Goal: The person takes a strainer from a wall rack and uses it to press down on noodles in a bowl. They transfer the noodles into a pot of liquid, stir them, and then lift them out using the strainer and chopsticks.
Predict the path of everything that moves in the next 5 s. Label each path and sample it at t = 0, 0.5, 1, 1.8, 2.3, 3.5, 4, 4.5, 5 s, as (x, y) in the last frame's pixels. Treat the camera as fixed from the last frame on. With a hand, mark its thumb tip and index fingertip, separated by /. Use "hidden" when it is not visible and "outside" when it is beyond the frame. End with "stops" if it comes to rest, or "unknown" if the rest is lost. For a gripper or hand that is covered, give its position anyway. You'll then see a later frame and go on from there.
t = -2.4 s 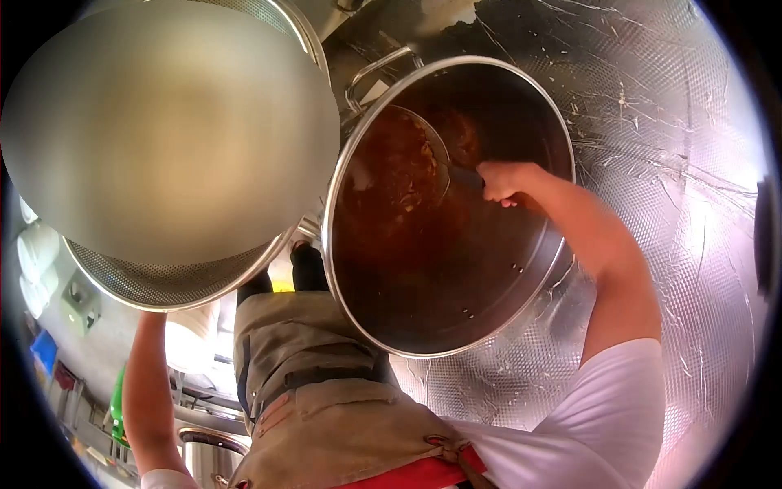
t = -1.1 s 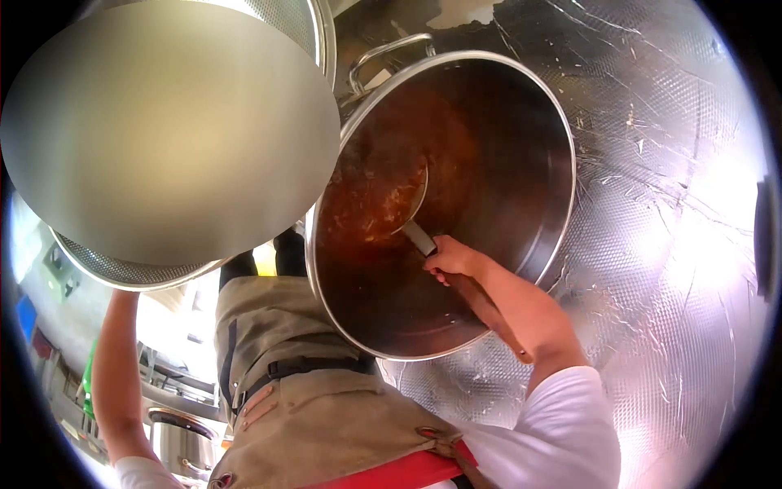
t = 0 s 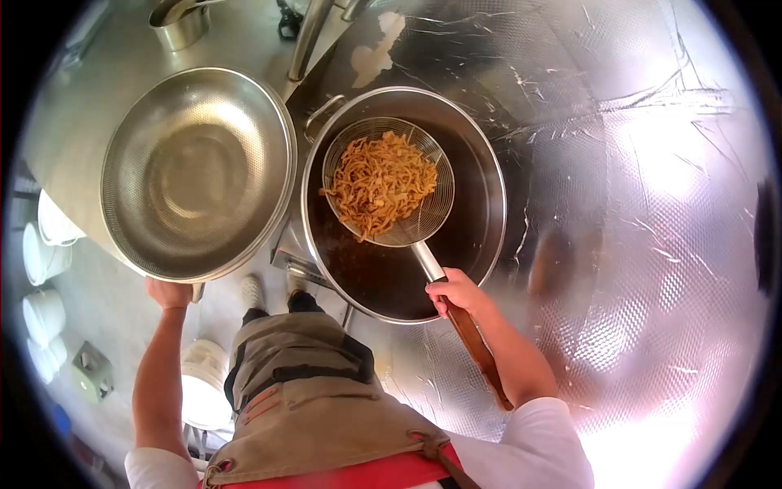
wire skimmer strainer with wooden handle: (398, 205) (405, 231) (398, 235) (401, 232) (410, 236) (409, 260) (367, 214) (380, 238) (387, 215)
left hand: (181, 265)/(172, 258) (181, 261)/(173, 255) (180, 263)/(169, 255) (178, 261)/(168, 253) (177, 263)/(169, 257) (361, 390)/(369, 377) (413, 206)/(416, 209) (414, 328)/(409, 292) (262, 313)/(261, 305)
right hand: (427, 288)/(437, 294) (414, 309)/(422, 324) (399, 311)/(407, 322) (404, 306)/(410, 320) (409, 315)/(413, 332) (344, 185)/(344, 197) (339, 193)/(338, 191) (365, 245)/(367, 247) (414, 243)/(418, 242)

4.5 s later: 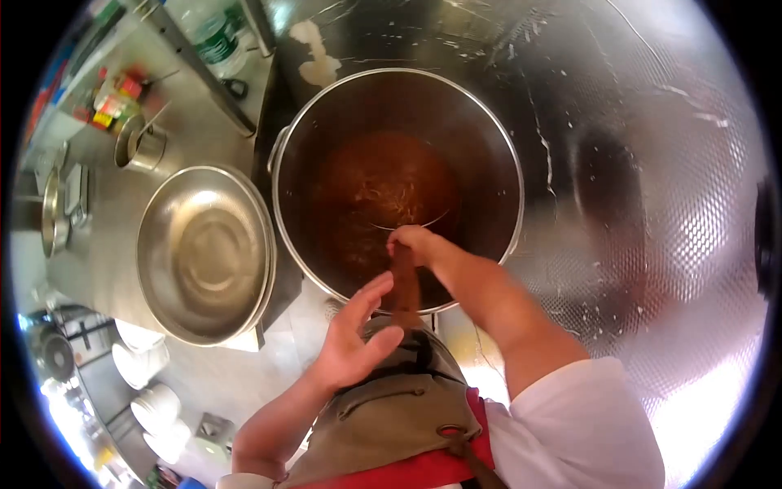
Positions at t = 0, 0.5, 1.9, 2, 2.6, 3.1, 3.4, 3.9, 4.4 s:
wire skimmer strainer with wooden handle: (400, 227) (396, 203) (415, 215) (415, 235) (388, 254) (376, 251) (379, 247) (369, 276) (406, 270)
left hand: (393, 328)/(387, 290) (288, 344)/(291, 337) (280, 367)/(284, 367) (276, 367)/(279, 368) (279, 371)/(281, 368) (306, 381)/(305, 372) (285, 374)/(283, 368) (284, 371)/(282, 364) (297, 368)/(294, 359)
right hand: (388, 240)/(390, 242) (432, 219)/(436, 216) (477, 311)/(485, 305) (463, 331)/(470, 324) (413, 353)/(422, 357) (388, 324)/(398, 338) (402, 315)/(413, 330) (398, 340)/(408, 352) (424, 333)/(432, 346)

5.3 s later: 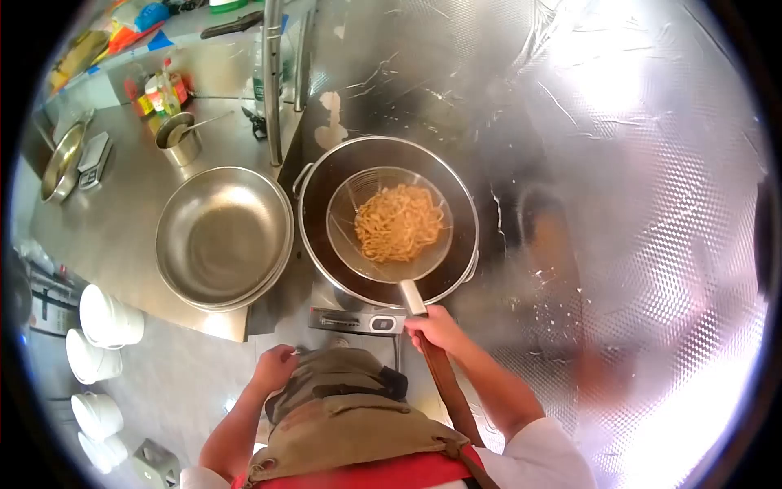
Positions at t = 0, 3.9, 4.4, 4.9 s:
left hand: (292, 363)/(288, 356) (306, 368)/(317, 362) unknown

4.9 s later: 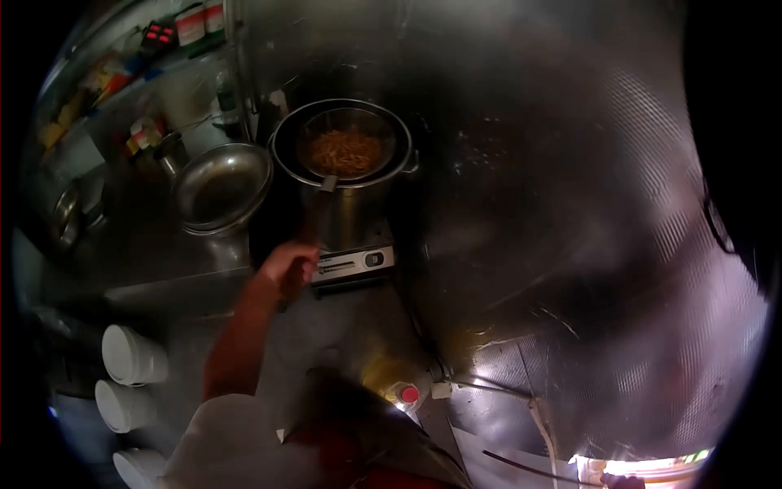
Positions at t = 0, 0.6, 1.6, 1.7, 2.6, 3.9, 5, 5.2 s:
wire skimmer strainer with wooden handle: hidden (309, 133) (341, 140) (341, 143) (342, 146) (340, 144) stops
wooden chopstick: hidden (355, 249) (388, 113) (386, 111) (390, 111) (388, 105) stops

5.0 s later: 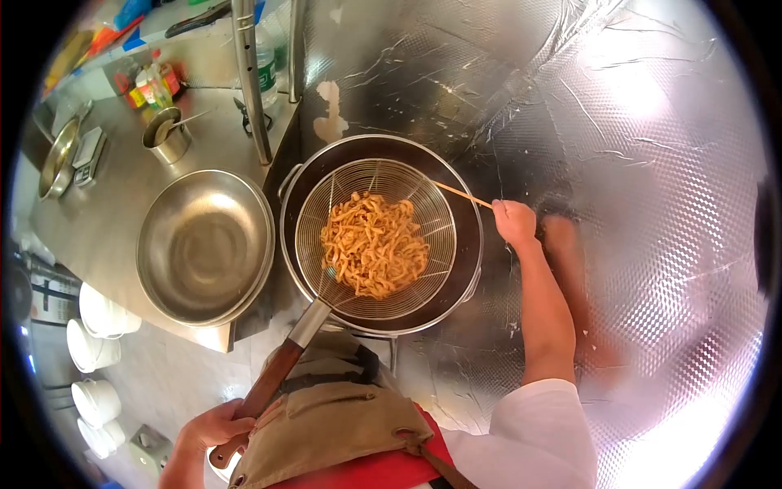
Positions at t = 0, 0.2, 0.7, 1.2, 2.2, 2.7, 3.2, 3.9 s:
wooden chopstick: (466, 196) (463, 194) (466, 196) (470, 197) (473, 194) (459, 196) (443, 197) (440, 197)
right hand: (496, 202)/(502, 215) (491, 203)/(501, 218) (493, 204)/(500, 218) (500, 200)/(503, 211) (506, 197)/(510, 208) (492, 196)/(497, 207) (475, 223)/(482, 231) (470, 200)/(467, 210)

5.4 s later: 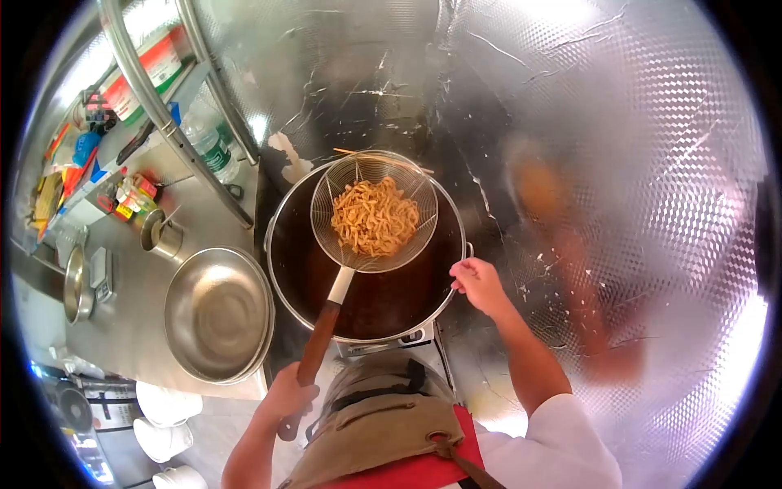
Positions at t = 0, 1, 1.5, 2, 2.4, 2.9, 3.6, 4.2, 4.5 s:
wire skimmer strainer with wooden handle: (364, 235) (354, 254) stops
left hand: (316, 391)/(312, 379) (298, 463)/(300, 465) outside (327, 486)/(329, 488) (335, 488)/outside outside outside outside outside
right hand: (456, 266)/(453, 269) (388, 385)/(387, 384) (348, 370)/(354, 367) (340, 352)/(344, 355) (350, 354)/(352, 358) (378, 381)/(381, 386) (349, 347)/(355, 349) (347, 351)/(356, 349) (351, 358)/(361, 354)

